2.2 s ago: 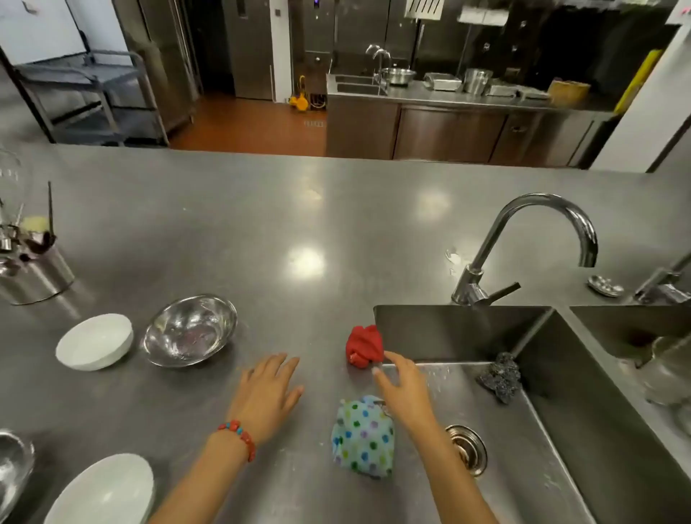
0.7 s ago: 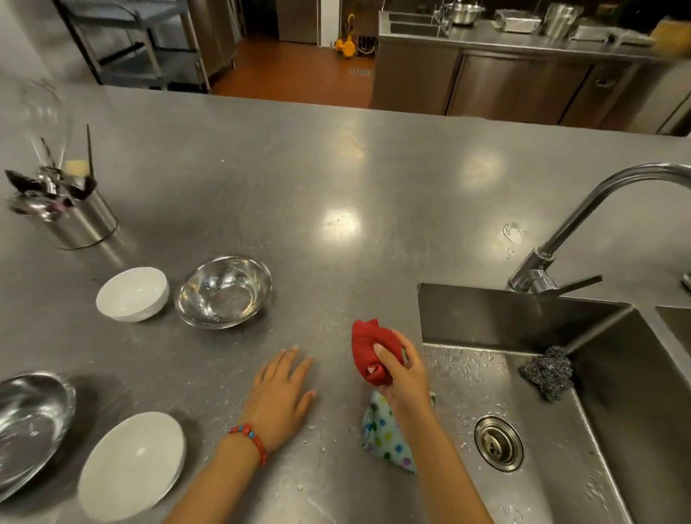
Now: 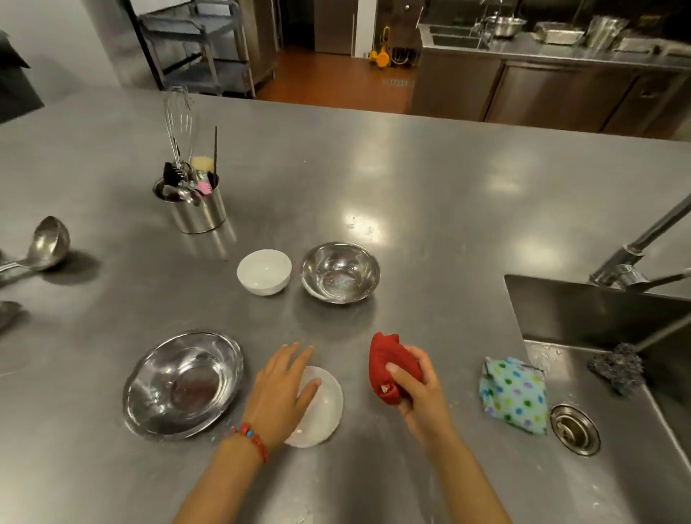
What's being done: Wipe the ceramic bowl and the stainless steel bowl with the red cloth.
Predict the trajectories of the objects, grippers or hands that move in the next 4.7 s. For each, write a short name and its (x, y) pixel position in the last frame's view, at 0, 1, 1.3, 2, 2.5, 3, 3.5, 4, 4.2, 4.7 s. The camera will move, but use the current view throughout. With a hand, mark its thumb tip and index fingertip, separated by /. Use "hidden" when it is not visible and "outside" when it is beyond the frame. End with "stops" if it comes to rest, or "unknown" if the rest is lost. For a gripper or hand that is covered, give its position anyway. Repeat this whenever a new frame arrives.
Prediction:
red cloth: (392, 367) (347, 413) (333, 400) (313, 424) (322, 400) (313, 411) (311, 433) (320, 443) (361, 434) (366, 433)
larger white ceramic bowl: (311, 406) (305, 403) (304, 412) (319, 424) (324, 413) (319, 424) (320, 442) (324, 444) (323, 435) (329, 428)
left hand: (317, 374)/(310, 339) (287, 412)/(287, 388) (292, 391)/(302, 373) (301, 396)/(314, 377) (307, 386)/(318, 367) (297, 395)/(312, 378) (302, 411)/(313, 396) (299, 408)/(314, 397) (298, 404)/(309, 392) (300, 406)/(313, 399)
right hand: (384, 368)/(394, 350) (337, 410)/(358, 383) (318, 403)/(342, 372) (298, 417)/(304, 390) (310, 390)/(321, 370) (317, 403)/(314, 378) (308, 422)/(302, 404) (306, 436)/(311, 417) (352, 422)/(363, 408) (357, 420)/(368, 406)

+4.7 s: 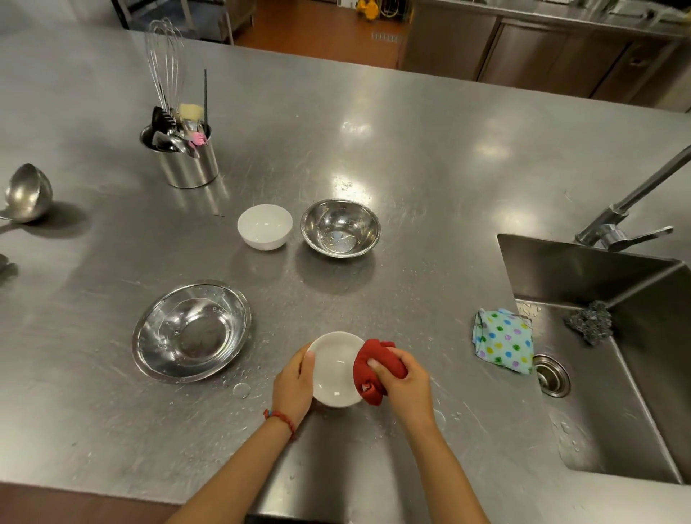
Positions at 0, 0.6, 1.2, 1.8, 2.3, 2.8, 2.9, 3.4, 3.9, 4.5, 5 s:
red cloth: (377, 370) (307, 274) (298, 253) (280, 226) (275, 260) (277, 283) (278, 279) (271, 291) (287, 287) (335, 303) (346, 310)
smaller white ceramic bowl: (265, 227) (265, 227) (270, 230) (266, 233) (286, 265) (282, 285) (279, 283) (278, 282) (289, 293) (298, 286) (306, 291)
left hand: (310, 350)/(322, 345) (236, 240)/(238, 236) (251, 226)/(255, 220) (252, 214)/(263, 203) (262, 244)/(278, 231) (260, 260)/(278, 247) (255, 261)/(276, 245) (251, 254)/(274, 242) (266, 270)/(283, 257) (274, 265)/(284, 266) (280, 273)/(289, 277)
right hand: (368, 359)/(379, 346) (299, 270)/(306, 256) (293, 248)/(301, 236) (275, 224)/(282, 206) (268, 255)/(270, 240) (264, 276)/(263, 263) (265, 272)/(270, 258) (258, 284)/(255, 271) (277, 278)/(288, 265) (328, 296)/(336, 281) (341, 303)/(349, 289)

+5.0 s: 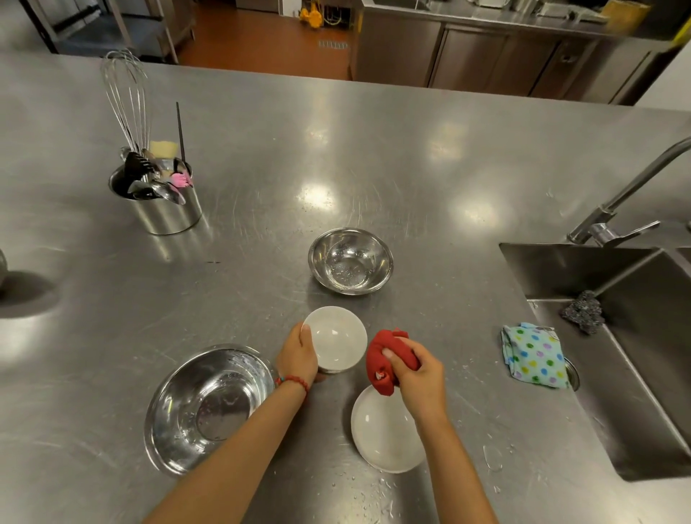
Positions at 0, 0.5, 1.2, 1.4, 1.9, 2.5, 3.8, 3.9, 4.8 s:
red cloth: (389, 360) (350, 373) (218, 409) (208, 417) (219, 388) (222, 387) (179, 415) (192, 388) (184, 457)
large stainless steel bowl: (213, 411) (213, 411) (208, 414) (210, 414) (204, 411) (206, 412) (218, 421) (219, 417) (216, 424)
left hand: (303, 324)/(309, 324) (284, 336)/(279, 325) (151, 417)/(144, 436) (149, 410)/(145, 439) (139, 407)/(144, 435) (137, 411)/(146, 436) (148, 421)/(158, 444) (152, 422)/(156, 449) (149, 420)/(146, 452)
right hand: (383, 352)/(388, 335) (342, 366)/(349, 347) (210, 406)/(217, 384) (198, 415)/(207, 396) (215, 388)/(227, 367) (219, 390)/(226, 370) (170, 409)/(177, 395) (190, 377)/(203, 369) (171, 457)/(169, 440)

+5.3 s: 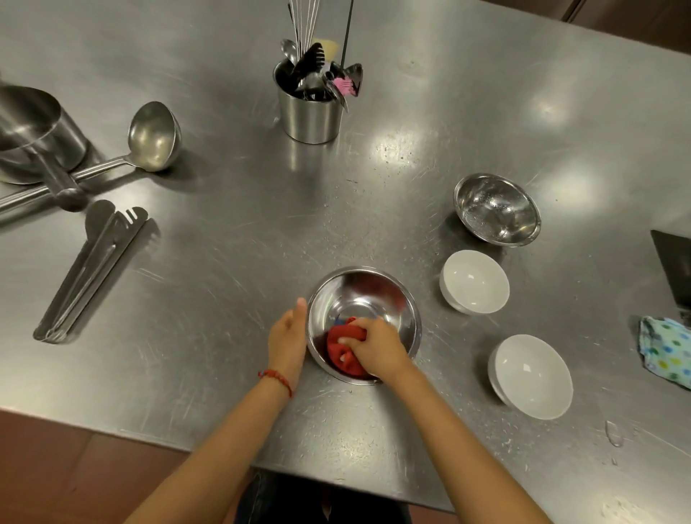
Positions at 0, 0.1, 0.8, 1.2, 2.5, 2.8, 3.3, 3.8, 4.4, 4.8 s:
red cloth: (345, 347) (337, 340) (330, 318) (344, 350) (416, 302) (388, 263) (338, 290) (491, 270) (527, 214) (489, 222)
large stainless steel bowl: (363, 325) (360, 324) (358, 331) (364, 331) (357, 321) (356, 321) (362, 317) (333, 278) stops
left hand: (302, 299)/(305, 328) (303, 324)/(313, 347) (301, 312)/(306, 335) (304, 310)/(309, 333) (302, 304)/(307, 327) (305, 302)/(310, 326) (304, 297)/(305, 325) (401, 231)/(398, 230) (459, 207)/(452, 210) (457, 201)/(458, 211)
right hand: (342, 339)/(340, 335) (335, 330)/(336, 326) (329, 316)/(324, 304) (340, 349)/(334, 339) (415, 304)/(415, 288) (386, 261)/(389, 248) (333, 290)/(332, 272) (481, 263)/(495, 248) (524, 209)/(526, 198) (487, 220)/(483, 208)

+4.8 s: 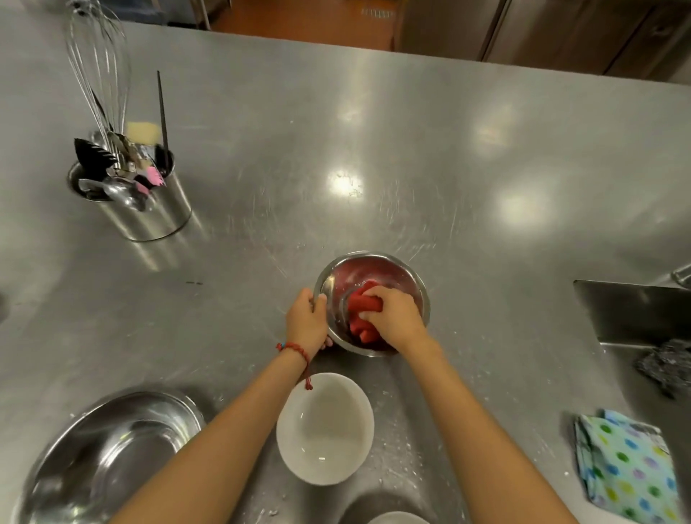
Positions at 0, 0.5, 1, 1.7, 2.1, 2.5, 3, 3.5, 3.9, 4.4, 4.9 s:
red cloth: (366, 312) (377, 318) (384, 290) (376, 329) (400, 331) (426, 271) (345, 268) (396, 276) (349, 310) (395, 298) (350, 310)
right hand: (363, 310)/(359, 294) (384, 319)/(371, 317) (391, 292)/(390, 283) (372, 331)/(362, 317) (395, 333)/(390, 316) (425, 269)/(429, 254) (343, 270)/(340, 252) (405, 282)/(408, 269) (349, 312)/(338, 298) (398, 306)/(404, 292) (346, 310)/(339, 293)

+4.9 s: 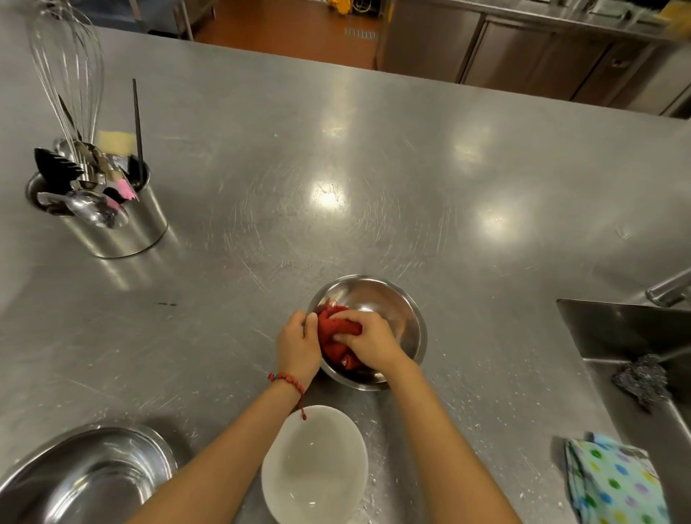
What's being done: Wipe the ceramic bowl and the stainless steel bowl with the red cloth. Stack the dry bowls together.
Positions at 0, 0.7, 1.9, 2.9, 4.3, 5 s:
red cloth: (338, 336) (409, 377) (564, 342) (574, 347) stops
larger white ceramic bowl: hidden outside outside outside (424, 395) (365, 316)
smaller white ceramic bowl: (314, 468) (314, 468) (314, 468) (314, 468) (314, 450) (304, 352)
left hand: (310, 311)/(315, 331) (353, 346)/(343, 322) (541, 393)/(520, 355) outside (290, 491)/(286, 455) (278, 377)/(273, 351)
right hand: (333, 334)/(325, 315) (397, 372)/(408, 345) (566, 340)/(567, 316) outside (473, 429)/(464, 400) (391, 321)/(391, 310)

